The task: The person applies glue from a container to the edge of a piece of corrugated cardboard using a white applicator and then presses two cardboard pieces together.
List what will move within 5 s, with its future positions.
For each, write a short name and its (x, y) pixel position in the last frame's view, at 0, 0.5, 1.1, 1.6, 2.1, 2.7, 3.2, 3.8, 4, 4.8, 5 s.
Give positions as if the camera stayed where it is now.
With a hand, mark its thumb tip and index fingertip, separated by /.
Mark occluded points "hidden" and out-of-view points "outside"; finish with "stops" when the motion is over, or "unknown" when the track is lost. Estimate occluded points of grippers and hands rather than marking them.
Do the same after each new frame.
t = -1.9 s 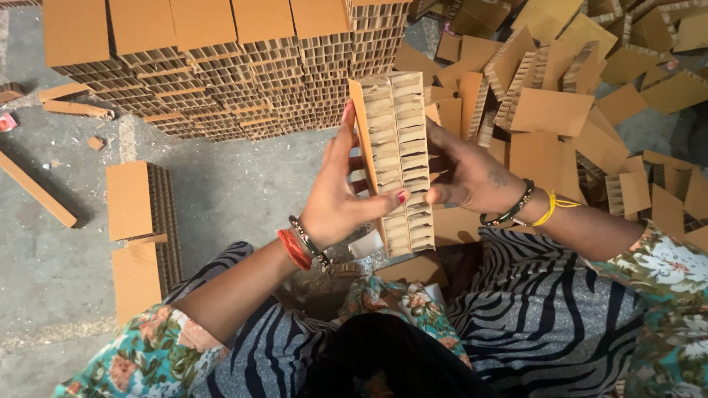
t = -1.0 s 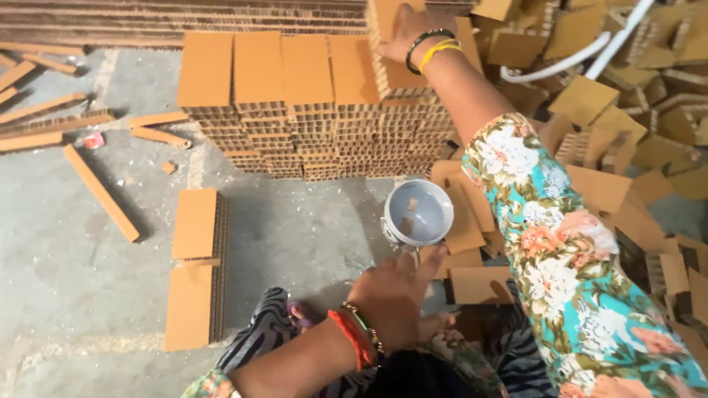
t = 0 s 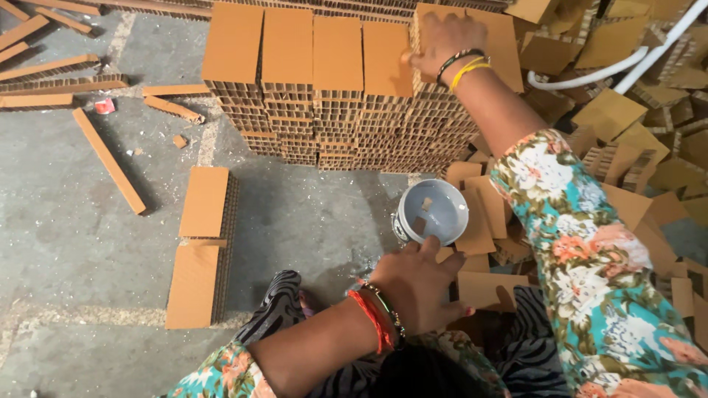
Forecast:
double-layer honeycomb cardboard block: (440, 46) (475, 72) stops
single honeycomb cardboard piece: (598, 254) (598, 254) (595, 255) (551, 231) (532, 282) (515, 295) (497, 225) (478, 188) (471, 189) (476, 182) (467, 177)
white foam applicator: (428, 295) (428, 295) (428, 295) (428, 295) (428, 295) (428, 295) (428, 295) (435, 233) (488, 195) (449, 217) (469, 191)
left hand: (467, 315)/(458, 254) (451, 329)/(446, 279) (429, 291)/(424, 252) (490, 295)/(459, 221) (471, 245)/(480, 238) (474, 251)/(478, 259) (456, 211)/(440, 168) (428, 183)/(404, 136) (426, 184)/(398, 140) (422, 165)/(424, 141) (410, 160)/(429, 158)
right hand: (410, 60)/(433, 23) (506, 174)/(507, 157) (558, 256)/(570, 229) (531, 244)/(526, 194) (529, 237)/(539, 211) (510, 255)/(539, 278) (457, 261)/(453, 262) (450, 246)/(445, 217) (492, 209)/(493, 177) (453, 232)/(450, 209) (467, 217)/(467, 190)

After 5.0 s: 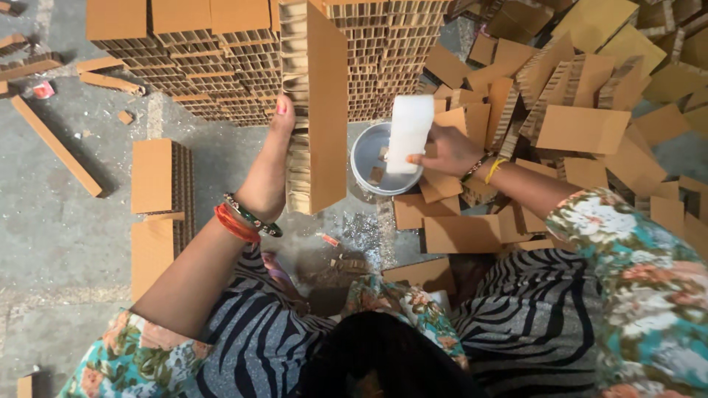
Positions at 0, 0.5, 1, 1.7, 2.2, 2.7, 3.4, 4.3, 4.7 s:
single honeycomb cardboard piece: (314, 107) (320, 112) (317, 115) (359, 168) (360, 135) (352, 149) (366, 181) (316, 118) (367, 172)
white foam applicator: (409, 133) (409, 146) (489, 62) (454, 110) (442, 221) (455, 247) (497, 107) (456, 194) (529, 93)
left hand: (281, 101)/(322, 99) (292, 102)/(332, 98) (286, 102)/(323, 108) (336, 135)/(372, 148) (326, 125)/(373, 140) (321, 126)/(367, 139) (340, 143)/(379, 158) (275, 102)/(327, 110) (334, 145)/(365, 153)
right hand: (410, 160)/(412, 133) (419, 166)/(423, 134) (456, 112)/(452, 88) (388, 142)/(400, 109) (389, 218)/(375, 192) (420, 244)/(388, 233) (414, 125)/(425, 97) (415, 191)/(411, 158) (431, 102)/(450, 61)

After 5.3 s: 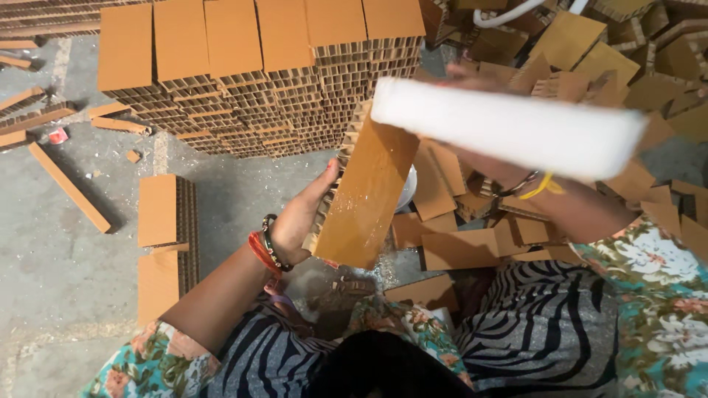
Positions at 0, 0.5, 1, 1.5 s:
single honeycomb cardboard piece: (365, 186) (328, 167) (313, 139) (322, 148)
white foam applicator: (507, 126) (429, 192) (417, 198) (441, 184)
left hand: (330, 162)/(368, 177) (296, 150)/(337, 159) (271, 125)/(317, 134) (287, 138)/(330, 138)
right hand: (422, 129)/(435, 92) (388, 237)/(385, 196) (412, 192)/(398, 179) (438, 197)/(418, 185)

